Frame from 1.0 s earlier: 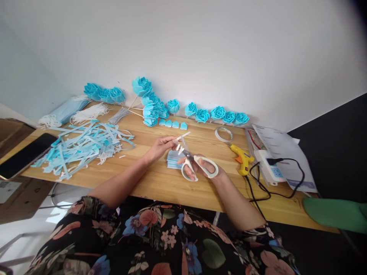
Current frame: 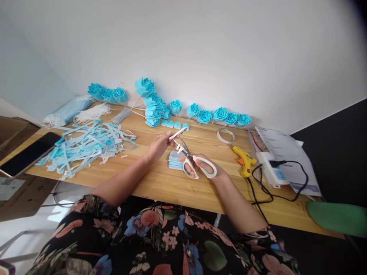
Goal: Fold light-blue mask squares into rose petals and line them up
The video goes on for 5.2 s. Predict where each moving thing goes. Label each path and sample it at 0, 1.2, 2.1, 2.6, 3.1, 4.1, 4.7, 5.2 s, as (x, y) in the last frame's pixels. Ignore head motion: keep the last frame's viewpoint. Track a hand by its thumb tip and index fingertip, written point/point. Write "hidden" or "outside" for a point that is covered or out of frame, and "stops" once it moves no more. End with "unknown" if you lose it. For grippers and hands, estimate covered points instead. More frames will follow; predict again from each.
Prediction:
thin roll of white tape: (178, 134) (183, 136) (184, 137) (178, 132) (181, 137) (189, 143) (184, 137) (177, 133)
left hand: (171, 132)/(176, 141) (178, 141)/(181, 145) (181, 141)/(182, 144) (173, 133)/(176, 140) (175, 137)/(178, 145) (183, 151)/(185, 153) (181, 143)/(182, 145) (172, 132)/(172, 143)
right hand: (196, 161)/(181, 162) (196, 155)/(181, 159) (187, 166)/(175, 164) (204, 153)/(184, 155) (198, 157)/(180, 161) (200, 157)/(182, 163) (199, 164)/(181, 166) (199, 158)/(181, 161)

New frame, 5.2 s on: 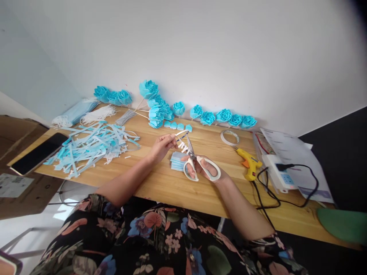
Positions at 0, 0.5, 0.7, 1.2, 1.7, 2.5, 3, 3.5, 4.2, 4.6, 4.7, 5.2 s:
thin roll of white tape: (180, 134) (180, 137) (182, 139) (184, 138) (184, 136) (181, 134) (186, 139) (188, 139) (188, 140) (185, 139) (185, 139) (178, 135)
left hand: (175, 134)/(175, 145) (175, 132)/(176, 147) (178, 137)/(177, 150) (177, 139)/(172, 151) (178, 139)/(177, 148) (177, 136)/(181, 141) (182, 144)/(182, 151) (183, 145)/(183, 153) (183, 145)/(180, 153) (182, 142)/(183, 149) (181, 141)/(181, 149) (174, 132)/(178, 142)

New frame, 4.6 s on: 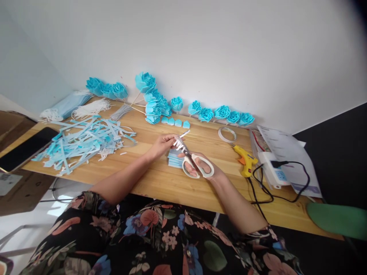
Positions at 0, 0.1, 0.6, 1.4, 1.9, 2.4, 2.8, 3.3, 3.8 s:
white-handled scissors: (191, 158) (194, 156) (195, 154) hidden hidden hidden (194, 153) (201, 148) (217, 138)
thin roll of white tape: (183, 135) (183, 135) (176, 132) (177, 132) (175, 132) (174, 133) (173, 132) (176, 132) (176, 125)
left hand: (180, 138)/(180, 145) (179, 137)/(179, 145) (171, 128)/(176, 139) (171, 132)/(173, 139) (168, 124)/(175, 141) (166, 122)/(177, 138) (168, 126)/(177, 132) (171, 127)/(177, 132) (172, 127)/(176, 133)
right hand: (196, 159)/(179, 158) (201, 155)/(182, 153) (205, 152)/(183, 154) unknown

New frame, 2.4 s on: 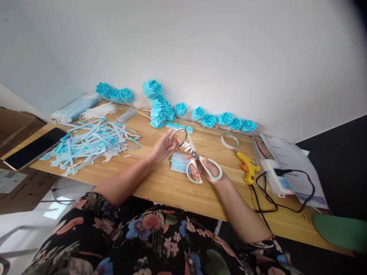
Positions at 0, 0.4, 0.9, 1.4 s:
white-handled scissors: hidden (198, 158) (205, 153) (220, 144)
thin roll of white tape: (178, 137) (177, 136) (180, 136) (181, 130)
left hand: (171, 127)/(181, 143) (172, 130)/(182, 137) (176, 131)/(181, 137) (177, 132)/(181, 137)

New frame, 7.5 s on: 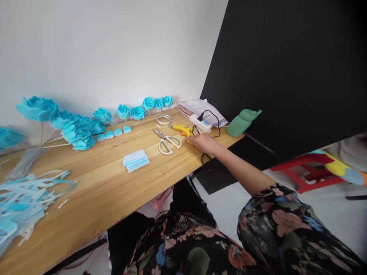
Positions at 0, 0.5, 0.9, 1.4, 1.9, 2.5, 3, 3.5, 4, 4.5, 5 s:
stack of light-blue mask squares: (136, 160) (136, 160) (136, 160) (138, 161) (130, 154) (125, 145) (125, 148) (122, 151) (124, 154) (126, 146) (130, 150)
right hand: (192, 143)/(187, 139) (178, 143)/(174, 141) (151, 148)/(148, 149) (136, 156)/(138, 151) (131, 151)/(130, 149) (129, 146)/(126, 138) (132, 152)/(121, 137) (129, 152)/(121, 138) (127, 149)/(129, 150) (129, 141)/(132, 143) (129, 147)/(124, 143)

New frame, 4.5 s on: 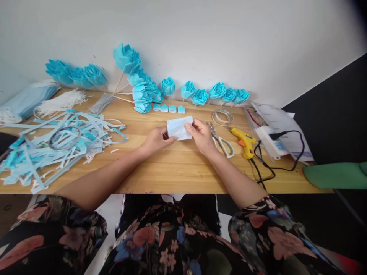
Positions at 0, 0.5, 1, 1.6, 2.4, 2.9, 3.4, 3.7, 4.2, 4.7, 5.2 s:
stack of light-blue mask squares: (179, 128) (182, 135) (182, 136) (176, 132) stops
left hand: (177, 139)/(177, 134) (179, 138)/(177, 120) (178, 143)/(179, 122) (175, 129)/(176, 130) (172, 124)/(177, 128) (171, 124)/(176, 126) (175, 135)/(176, 125) (173, 139)/(179, 127) (173, 139)/(178, 121) (175, 132)/(176, 120) (176, 134)/(177, 122)
right hand: (185, 124)/(184, 128) (182, 131)/(178, 124) (179, 135)/(176, 123) (181, 132)/(185, 119) (186, 128)/(186, 127) (199, 115)/(201, 115) (186, 129)/(186, 128) (185, 127)/(184, 124) (185, 128)/(185, 128) (203, 114)/(205, 115) (185, 129)/(184, 129)

